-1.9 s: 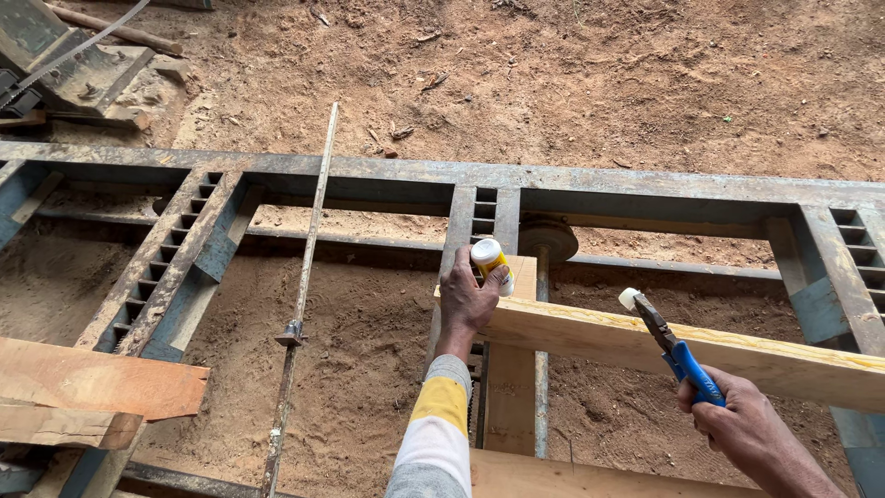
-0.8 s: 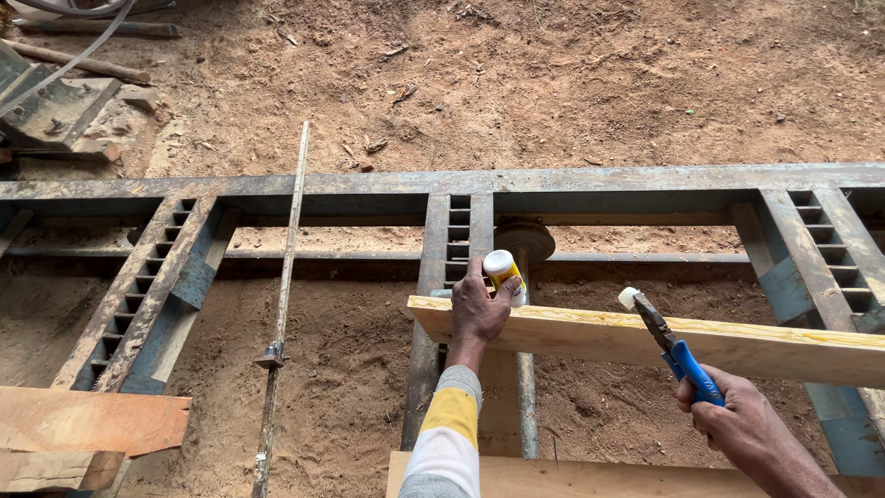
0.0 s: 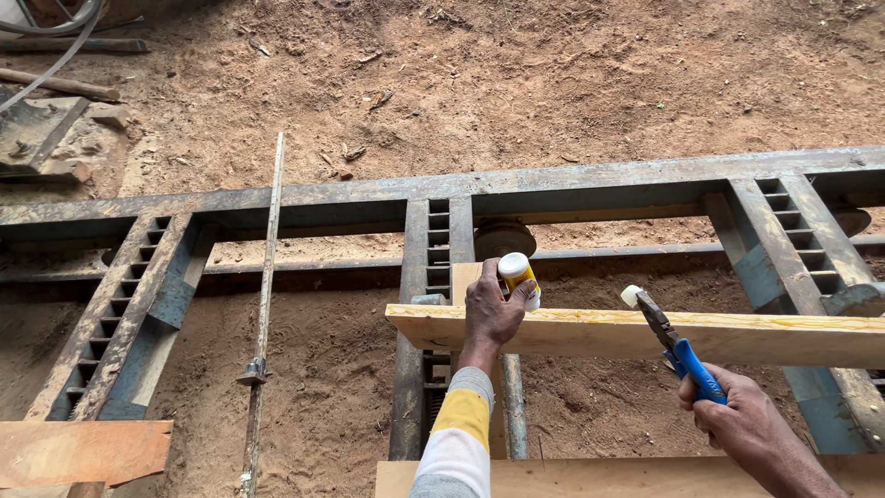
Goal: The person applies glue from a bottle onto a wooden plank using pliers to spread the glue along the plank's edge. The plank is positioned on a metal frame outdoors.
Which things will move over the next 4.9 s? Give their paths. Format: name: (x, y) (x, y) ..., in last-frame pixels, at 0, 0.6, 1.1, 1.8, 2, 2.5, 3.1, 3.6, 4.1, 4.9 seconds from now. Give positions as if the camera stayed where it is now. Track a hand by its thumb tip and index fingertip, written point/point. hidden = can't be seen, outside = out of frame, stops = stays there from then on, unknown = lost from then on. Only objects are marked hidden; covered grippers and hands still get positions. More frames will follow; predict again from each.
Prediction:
white glue bottle with yellow label: (520, 278) (549, 280) (573, 281) (599, 278) (583, 277) (543, 271) (515, 269) (486, 268) (466, 265) (424, 265)
blue-handled pliers gripping a white cap: (679, 351) (689, 352) (700, 353) (719, 359) (715, 358) (692, 346) (674, 342) (663, 336) (653, 333) (625, 323)
left hand: (536, 282)/(511, 267) (567, 286)/(540, 266) (591, 285)/(565, 268) (616, 283)/(590, 265) (600, 282)/(574, 264) (561, 274)/(535, 257) (531, 271)/(508, 257) (501, 268)/(478, 256) (483, 267)/(458, 255) (440, 264)/(417, 253)
right hand: (695, 407)/(690, 398) (702, 408)/(697, 399) (716, 409)/(709, 402) (731, 414)/(728, 408) (728, 413)/(724, 406) (707, 403)/(703, 394) (694, 398)/(687, 390) (685, 392)/(678, 384) (676, 390)/(669, 382) (646, 377)/(642, 370)

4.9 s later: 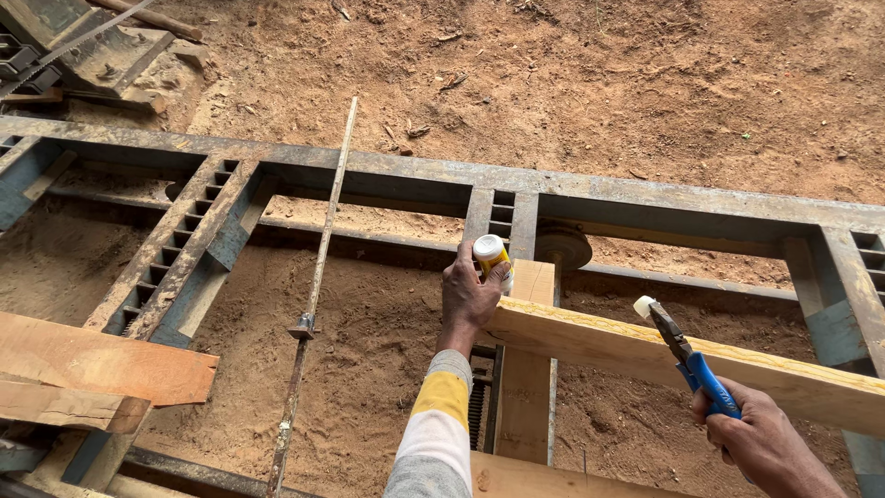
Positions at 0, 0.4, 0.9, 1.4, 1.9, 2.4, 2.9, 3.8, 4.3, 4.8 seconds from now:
white glue bottle with yellow label: (494, 261) (481, 260) (463, 260) (464, 262) (472, 266) (490, 267) (478, 273) (498, 274) (516, 273) (530, 274)
blue-handled pliers gripping a white cap: (691, 362) (672, 362) (665, 355) (656, 353) (649, 350) (666, 358) (671, 362) (673, 362) (687, 363) (693, 367)
left hand: (511, 264)/(488, 249) (498, 262)/(473, 247) (479, 262)/(455, 249) (480, 263)/(456, 253) (488, 268)/(464, 253) (506, 270)/(481, 254) (493, 278)/(471, 263) (516, 278)/(491, 262) (533, 278)/(509, 261) (548, 280)/(523, 263)
right hand: (706, 423)/(703, 415) (689, 419)/(686, 412) (681, 413)/(679, 407) (675, 408)/(670, 403) (668, 406)/(663, 401) (682, 413)/(677, 407) (686, 417)/(681, 411) (689, 416)/(685, 415) (699, 418)/(697, 416) (703, 420)/(701, 420)

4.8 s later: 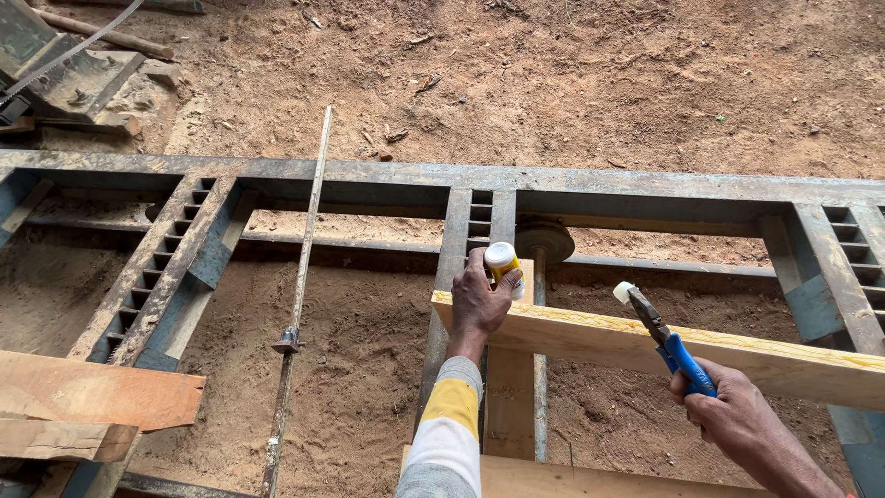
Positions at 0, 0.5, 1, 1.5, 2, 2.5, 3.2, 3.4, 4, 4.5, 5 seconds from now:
white glue bottle with yellow label: (505, 267) (507, 267) (488, 263) (472, 262) (455, 262) (480, 265) (506, 268) (515, 271) (530, 273) (547, 276) (570, 277)
blue-handled pliers gripping a white cap: (671, 346) (673, 347) (668, 344) (660, 345) (659, 344) (662, 344) (674, 352) (676, 353) (679, 356) (687, 359) (696, 361)
left hand: (522, 271)/(497, 257) (525, 273)/(499, 257) (505, 267)/(480, 252) (489, 265)/(464, 251) (473, 264)/(447, 251) (497, 270)/(473, 255) (524, 274)/(498, 257) (534, 273)/(508, 260) (549, 277)/(523, 259) (566, 280)/(541, 261) (589, 282)/(562, 263)
right hand: (684, 396)/(681, 397) (687, 400)/(682, 397) (685, 399)/(680, 395) (677, 398)/(674, 395) (676, 398)/(673, 394) (679, 397)/(674, 395) (689, 407)/(684, 401) (691, 408)/(687, 401) (693, 412)/(689, 405) (698, 414)/(694, 409) (709, 418)/(704, 411)

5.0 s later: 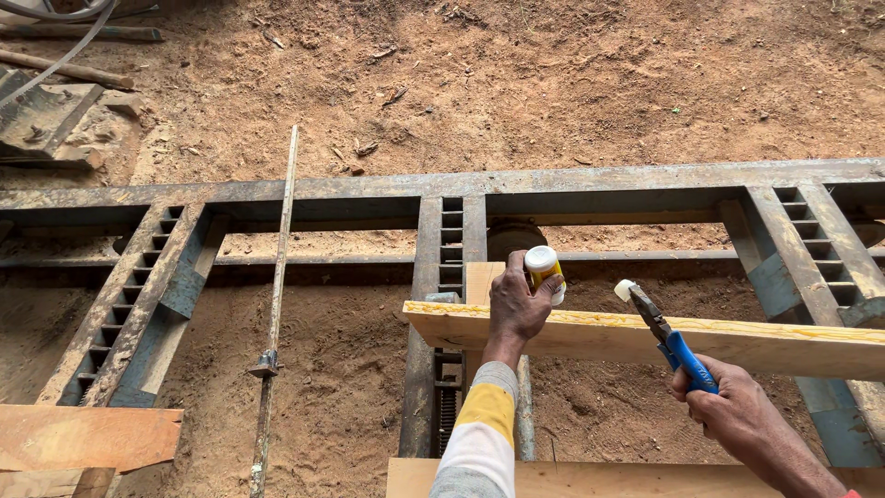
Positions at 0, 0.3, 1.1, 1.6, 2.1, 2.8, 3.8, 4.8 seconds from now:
white glue bottle with yellow label: (546, 273) (563, 274) (530, 273) (483, 272) (520, 274) (631, 283) (711, 289) (634, 302)
blue-handled pliers gripping a white cap: (672, 343) (679, 346) (679, 348) (662, 342) (678, 353) (786, 408) (859, 434) (841, 418)
left hand: (564, 276)/(537, 259) (580, 280)/(552, 260) (548, 278)/(523, 261) (501, 274)/(476, 259) (537, 277)/(512, 261) (651, 291)/(622, 270) (729, 295)/(700, 274) (649, 310)/(628, 288)
right hand: (688, 397)/(683, 391) (695, 402)/(689, 394) (696, 404)/(689, 397) (682, 398)/(675, 388) (698, 411)/(691, 400) (795, 469)/(789, 458) (859, 492)/(859, 488) (848, 479)/(842, 471)

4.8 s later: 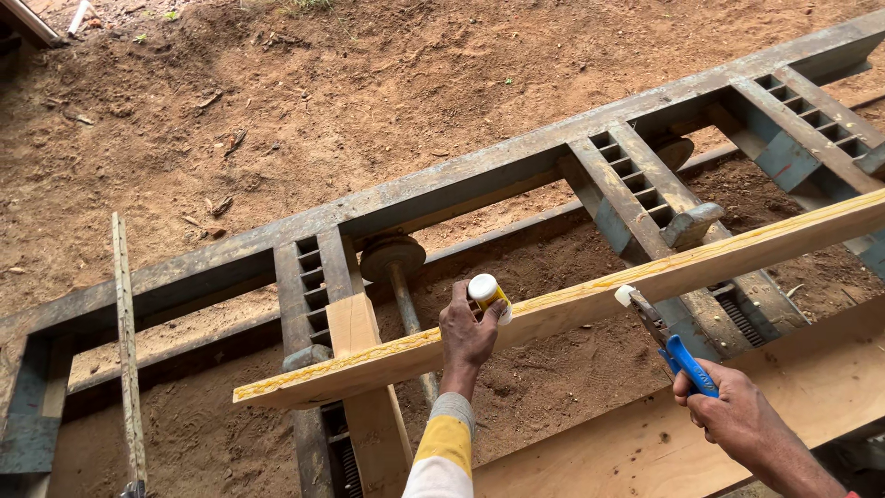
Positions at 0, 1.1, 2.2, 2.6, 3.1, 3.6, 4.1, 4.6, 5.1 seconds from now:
white glue bottle with yellow label: (489, 297) (538, 274) (597, 253) (604, 253) (593, 253) (578, 256) (562, 258) (546, 262) (533, 264)
blue-handled pliers gripping a white cap: (672, 347) (706, 346) (724, 358) (735, 360) (733, 357) (723, 351) (710, 345) (695, 339) (685, 335)
left hand: (503, 301)/(481, 286) (554, 281)/(531, 266) (613, 261)/(588, 243) (619, 260)/(595, 241) (609, 261)/(585, 243) (593, 262)/(568, 245) (576, 264)/(552, 247) (562, 266)/(537, 251) (549, 269)/(524, 254)
right hand: (688, 400)/(683, 395) (715, 401)/(713, 395) (731, 410)/(733, 406) (737, 409)/(742, 409) (734, 407)/(738, 407) (732, 406)/(730, 401) (718, 401)/(720, 396) (706, 394)/(706, 391) (692, 386)/(696, 385)

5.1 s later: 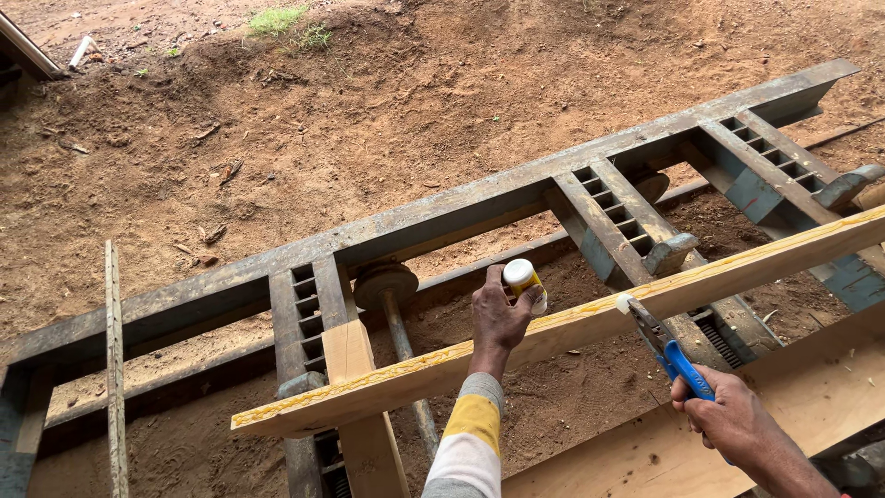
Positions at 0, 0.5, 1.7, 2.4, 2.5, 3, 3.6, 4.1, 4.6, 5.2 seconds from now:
white glue bottle with yellow label: (526, 284) (513, 288) (483, 294) (461, 297) (459, 298) (449, 299) (432, 304) (442, 304) (453, 302) (465, 304)
blue-handled pliers gripping a white cap: (669, 351) (660, 350) (635, 343) (621, 342) (620, 340) (613, 338) (598, 339) (596, 338) (608, 341) (613, 344)
left hand: (541, 288)/(516, 274) (529, 292)/(505, 279) (499, 296)/(473, 282) (477, 300)/(452, 287) (474, 300)/(449, 287) (464, 299)/(439, 288) (449, 305)/(424, 295) (458, 305)/(432, 293) (470, 305)/(444, 290) (483, 305)/(458, 292)
right hand: (678, 401)/(681, 400) (676, 400)/(673, 398) (648, 389)/(651, 391) (638, 389)/(639, 388) (638, 389)/(638, 387) (629, 384)/(629, 383) (619, 384)/(616, 383) (616, 384)/(614, 382) (623, 387)/(625, 389) (626, 390)/(630, 393)

